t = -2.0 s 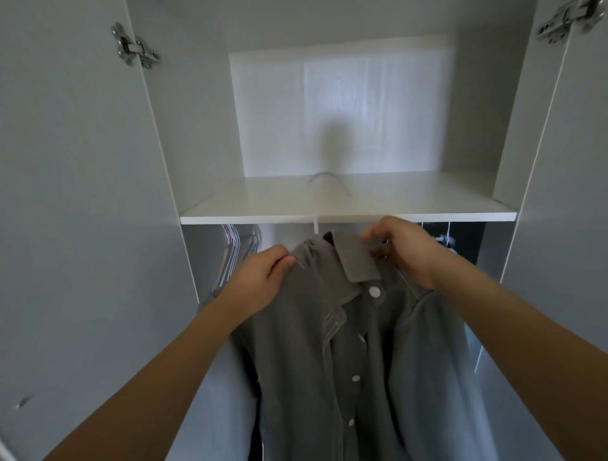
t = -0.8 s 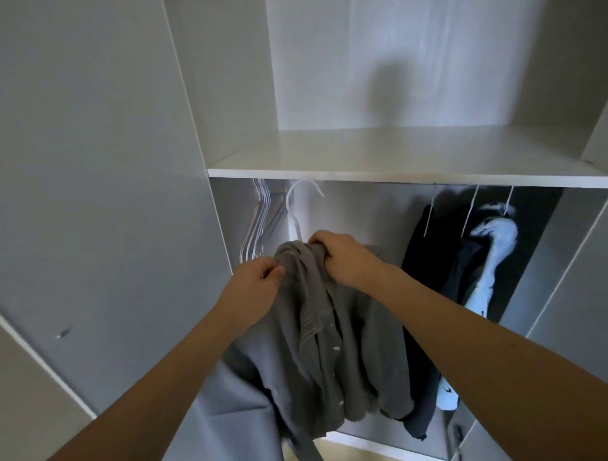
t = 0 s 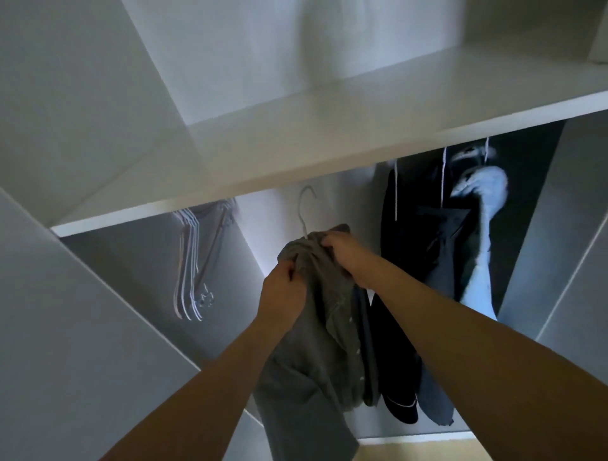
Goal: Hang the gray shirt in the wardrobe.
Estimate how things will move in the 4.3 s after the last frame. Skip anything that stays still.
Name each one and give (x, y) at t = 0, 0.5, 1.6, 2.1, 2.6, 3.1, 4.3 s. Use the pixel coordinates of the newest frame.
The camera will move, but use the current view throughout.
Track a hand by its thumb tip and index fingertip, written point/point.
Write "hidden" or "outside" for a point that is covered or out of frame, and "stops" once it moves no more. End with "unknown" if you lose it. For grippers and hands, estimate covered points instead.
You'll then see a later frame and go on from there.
gray button-up shirt: (318, 342) (354, 294) (377, 272) (388, 284) (377, 298) (376, 348) outside
white wire hanger: (304, 225) (344, 183) (374, 169) (377, 172) (375, 175) (373, 179) hidden
left hand: (301, 268)/(299, 275) (337, 217)/(342, 219) (367, 203)/(377, 200) (377, 207)/(378, 210) (368, 217)/(367, 230) (382, 253)/(371, 245) outside
right hand: (324, 244)/(319, 245) (353, 202)/(349, 212) (384, 174)/(379, 173) (412, 182)/(401, 182) (421, 210)/(411, 213) (463, 268)/(463, 268) unknown

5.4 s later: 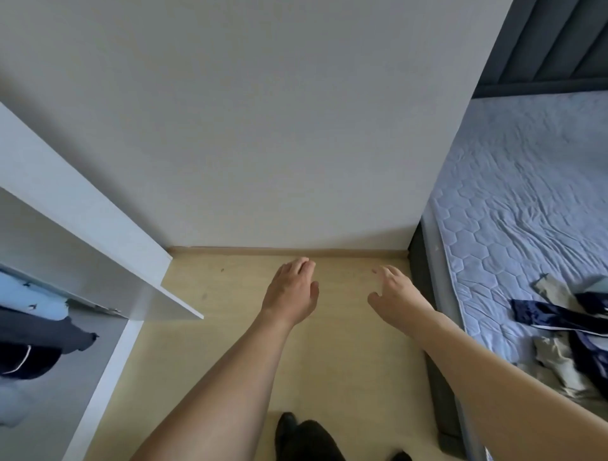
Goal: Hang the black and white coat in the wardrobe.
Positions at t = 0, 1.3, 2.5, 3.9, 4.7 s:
black and white zip jacket: (565, 318) (565, 318) (540, 354) (551, 360) (377, 380)
left hand: (315, 280)/(312, 261) (599, 377)/(580, 363) outside outside outside
right hand: (373, 293)/(374, 266) outside outside outside outside

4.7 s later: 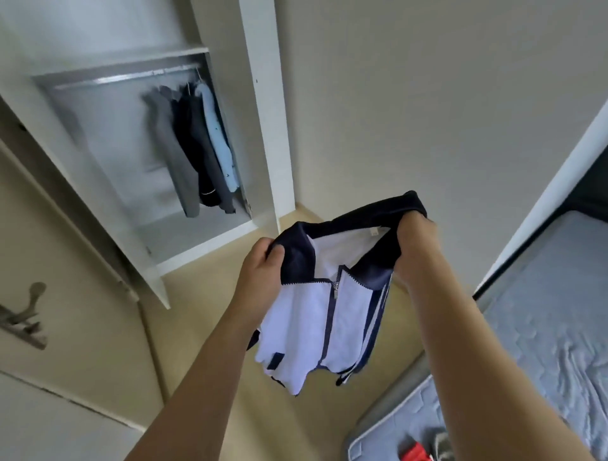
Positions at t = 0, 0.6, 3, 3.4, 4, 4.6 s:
black and white zip jacket: (323, 299) (240, 191) (100, 96) (107, 106) (118, 114) (144, 131)
white wire hanger: hidden hidden hidden hidden (82, 102) (107, 85)
left hand: (279, 246)/(281, 260) (224, 197)/(226, 196) (74, 123)/(72, 125) (73, 122)/(72, 126) (85, 115)/(91, 122) (99, 100)/(103, 107)
right hand: (402, 212)/(396, 213) (266, 143)/(260, 141) (110, 109)/(106, 108) (112, 106)/(114, 113) (120, 107)/(123, 113) (134, 115)/(137, 113)

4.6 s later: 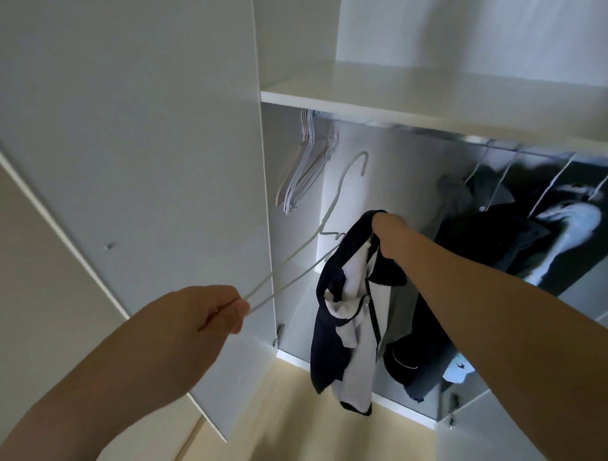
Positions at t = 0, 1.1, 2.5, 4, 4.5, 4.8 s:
black and white zip jacket: (351, 314) (314, 314) (394, 364) (316, 392) (314, 411) (307, 407)
white wire hanger: (318, 238) (338, 218) (427, 226) (309, 258) (297, 280) (300, 263)
left hand: (240, 295)/(235, 318) (256, 251)/(237, 230) (359, 245)/(349, 254) (308, 267)/(288, 294) (322, 273)/(305, 311) (323, 252)/(303, 288)
right hand: (375, 238)/(389, 228) (355, 173)/(361, 196) (443, 223)/(461, 258) (366, 238)/(394, 271) (383, 266)/(403, 300) (335, 291)/(339, 293)

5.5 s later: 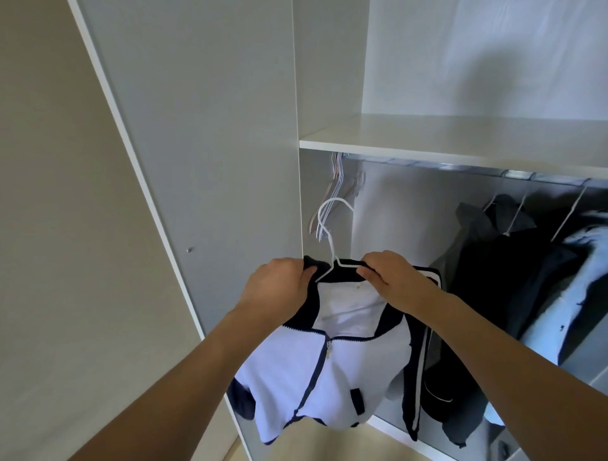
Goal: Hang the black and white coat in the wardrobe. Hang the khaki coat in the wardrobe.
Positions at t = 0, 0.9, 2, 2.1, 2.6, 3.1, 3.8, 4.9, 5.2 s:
black and white zip jacket: (328, 356) (321, 359) (399, 267) (404, 261) (422, 263) (429, 267) (439, 238) (439, 238) hidden
white wire hanger: (333, 259) (332, 248) (420, 195) (430, 193) (463, 183) (469, 190) hidden hidden hidden
left hand: (311, 259)/(301, 272) (287, 307)/(293, 317) (396, 232)/(401, 233) (406, 226)/(411, 227) (446, 214)/(444, 215) (450, 233)/(453, 237) (515, 272)/(508, 268) unknown
right hand: (357, 266)/(370, 278) (363, 260)/(372, 241) (448, 222)/(450, 214) (457, 219)/(453, 217) (487, 227)/(487, 222) (490, 224)/(489, 225) (560, 310)/(581, 294) unknown

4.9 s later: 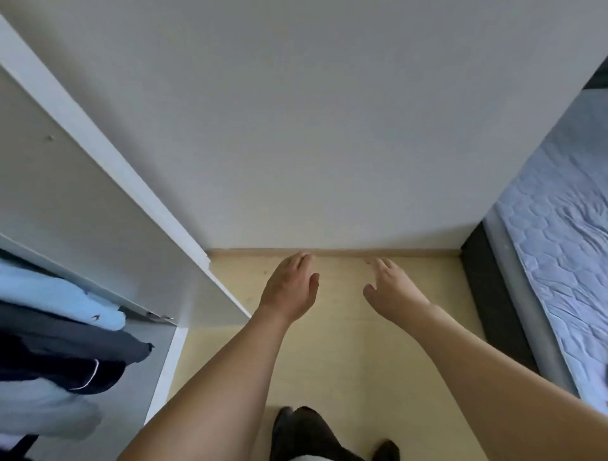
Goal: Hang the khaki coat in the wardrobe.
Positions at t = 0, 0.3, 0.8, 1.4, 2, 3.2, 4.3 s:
left hand: (315, 273)/(311, 258) (399, 270)/(394, 255) (592, 298)/(575, 283) outside outside outside outside
right hand: (370, 284)/(367, 257) (457, 291)/(451, 266) outside outside outside outside outside

